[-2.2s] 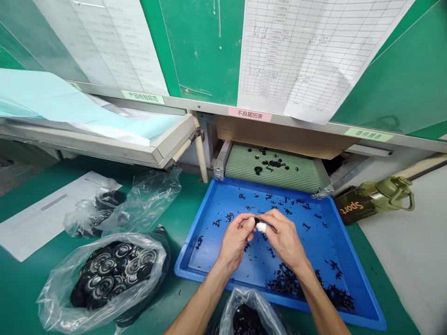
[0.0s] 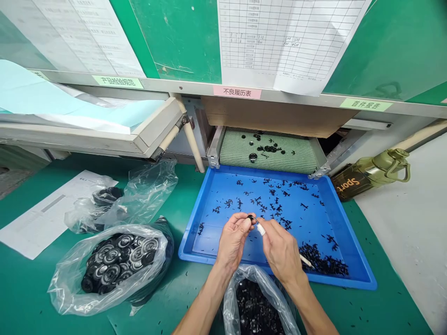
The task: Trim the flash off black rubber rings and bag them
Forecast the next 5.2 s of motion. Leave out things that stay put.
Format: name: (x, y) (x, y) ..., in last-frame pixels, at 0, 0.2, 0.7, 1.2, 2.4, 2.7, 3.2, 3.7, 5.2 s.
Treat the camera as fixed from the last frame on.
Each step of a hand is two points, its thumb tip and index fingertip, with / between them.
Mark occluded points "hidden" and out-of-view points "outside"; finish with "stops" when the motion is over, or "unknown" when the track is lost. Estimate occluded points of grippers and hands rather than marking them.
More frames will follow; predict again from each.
white-handled trimming knife: (302, 258) (299, 256) hidden hidden hidden (290, 247) (294, 244) (289, 244) hidden
left hand: (250, 220)/(247, 217) (250, 221)/(246, 219) (247, 219)/(244, 217) (238, 215)/(238, 213) (242, 214)/(244, 210) (244, 216)/(245, 210) (246, 218)/(246, 212) (247, 219)/(248, 212) (236, 207)/(238, 204)
right hand: (266, 231)/(255, 219) (264, 231)/(254, 221) (258, 228)/(248, 227) (269, 187)/(262, 185) (260, 225)/(247, 213) (263, 227)/(250, 217) (263, 226)/(252, 218) (258, 226)/(250, 221) (282, 169)/(274, 163)

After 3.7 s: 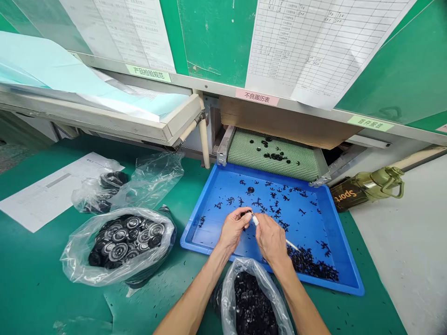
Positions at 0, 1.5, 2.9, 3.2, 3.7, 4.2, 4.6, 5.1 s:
white-handled trimming knife: (288, 243) hidden (278, 245) (263, 206) (312, 176) hidden hidden hidden
small black rubber ring: hidden (281, 167) (247, 210) (251, 209) hidden hidden hidden hidden
small black rubber ring: hidden hidden hidden hidden hidden (284, 166) (252, 211) (252, 211)
left hand: (251, 215)/(252, 209) (240, 204)/(242, 201) (248, 209)/(247, 206) (249, 209)/(248, 207) (244, 208)/(245, 204) (244, 205)/(246, 203) (251, 210)/(252, 208) (252, 212)/(251, 207)
right hand: (260, 223)/(252, 218) (287, 173)/(279, 167) (256, 218)/(247, 214) (267, 213)/(258, 211) (293, 158)/(285, 153) (290, 172)/(283, 170) (262, 213)/(256, 215) (269, 222)/(258, 207)

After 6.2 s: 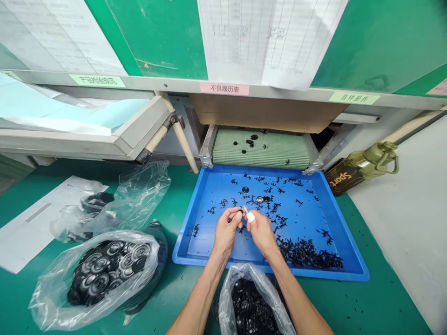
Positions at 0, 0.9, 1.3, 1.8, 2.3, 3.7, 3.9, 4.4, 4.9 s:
white-handled trimming knife: (246, 212) hidden hidden (288, 242) (290, 246) hidden hidden hidden hidden
small black rubber ring: hidden (236, 202) (239, 213) (241, 212) (240, 213) hidden hidden hidden hidden
small black rubber ring: hidden hidden hidden hidden hidden (266, 225) (279, 240) (276, 298) (259, 275)
left hand: (242, 213)/(241, 210) (227, 206)/(236, 206) (239, 214)/(241, 207) (240, 214)/(243, 208) (238, 212)/(241, 207) (239, 232)/(242, 229) (256, 289)/(260, 284) (268, 319)/(270, 294) (258, 280)/(258, 266)
right hand: (253, 221)/(244, 224) (246, 200)/(235, 201) (254, 218)/(239, 209) (258, 224)/(247, 215) (260, 226)/(248, 219) (274, 232)/(267, 224) (287, 249)/(278, 240) (295, 309)/(277, 303) (282, 282)/(263, 268)

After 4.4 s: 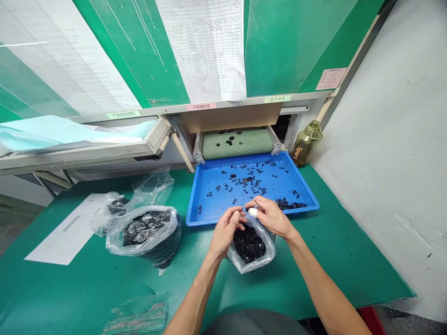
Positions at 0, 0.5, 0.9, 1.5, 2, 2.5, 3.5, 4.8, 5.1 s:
white-handled trimming knife: hidden hidden (240, 195) (265, 204) (263, 206) hidden hidden (253, 196) (254, 197)
small black rubber ring: (245, 208) (235, 202) (228, 193) (230, 194) (229, 194) (229, 194) hidden hidden hidden
small black rubber ring: hidden hidden hidden hidden hidden hidden (230, 144) (219, 188) (220, 189)
left hand: (239, 214)/(243, 210) (234, 202)/(235, 199) (229, 195)/(228, 192) (231, 196)/(228, 194) (230, 196)/(227, 194) (229, 195)/(228, 193) (215, 188)/(217, 189) (219, 189)/(219, 188) (219, 189)/(219, 187)
right hand: (255, 211)/(246, 211) (248, 202)/(237, 198) (245, 201)/(235, 199) (242, 199)/(234, 198) (240, 201)/(234, 200) (237, 196)/(235, 203) (233, 147)/(230, 145) (233, 192)/(223, 189) (235, 192)/(225, 190)

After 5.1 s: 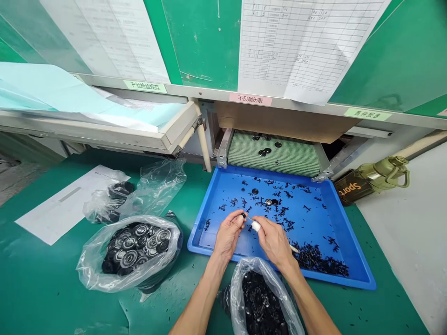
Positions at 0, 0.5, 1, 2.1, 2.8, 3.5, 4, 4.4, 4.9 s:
white-handled trimming knife: (291, 248) (291, 248) (282, 254) hidden (286, 245) (282, 245) (298, 230) hidden hidden
left hand: (243, 217)/(242, 211) (245, 218)/(242, 212) (245, 218)/(242, 214) (239, 212)/(242, 215) (244, 217)/(243, 213) (246, 218)/(241, 216) (243, 215)/(239, 216) (241, 213)/(239, 210) (233, 208)/(242, 211)
right hand: (262, 227)/(250, 218) (261, 229)/(250, 222) (254, 228)/(246, 226) (248, 217)/(237, 216) (257, 226)/(251, 225) (253, 225)/(248, 225) (275, 205)/(268, 202) (289, 166)/(281, 166) (294, 216)/(285, 213)

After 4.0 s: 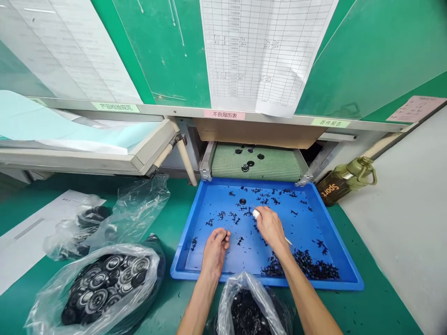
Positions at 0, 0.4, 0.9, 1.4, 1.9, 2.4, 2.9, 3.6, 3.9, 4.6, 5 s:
white-handled trimming knife: (286, 239) hidden hidden hidden hidden hidden hidden (307, 258) stops
large black rubber disc: (263, 211) (263, 211) (263, 211) (263, 211) (265, 209) (287, 242) (288, 243) (250, 257) (243, 248) (237, 239) (235, 239)
large black rubber disc: (256, 211) (256, 211) (256, 211) (256, 211) (256, 211) (256, 211) (256, 211) (256, 211) (256, 211) (256, 211) (256, 221)
left hand: (229, 231)/(226, 232) (227, 229)/(225, 226) (219, 225)/(229, 226) (231, 231)/(232, 233) (228, 229)/(228, 230) (227, 251)/(228, 249) outside (251, 250)/(249, 246) (243, 240)/(245, 239) (235, 231)/(235, 232) (231, 229)/(239, 234)
right hand: (261, 215)/(255, 213) (271, 174)/(264, 175) (282, 224)/(273, 221) (284, 223)/(276, 215) (268, 213)/(263, 209) (292, 245)/(290, 238) (290, 250)/(286, 241) (259, 264)/(247, 257) (250, 250)/(242, 247) (260, 215)/(252, 208) (256, 222)/(256, 223)

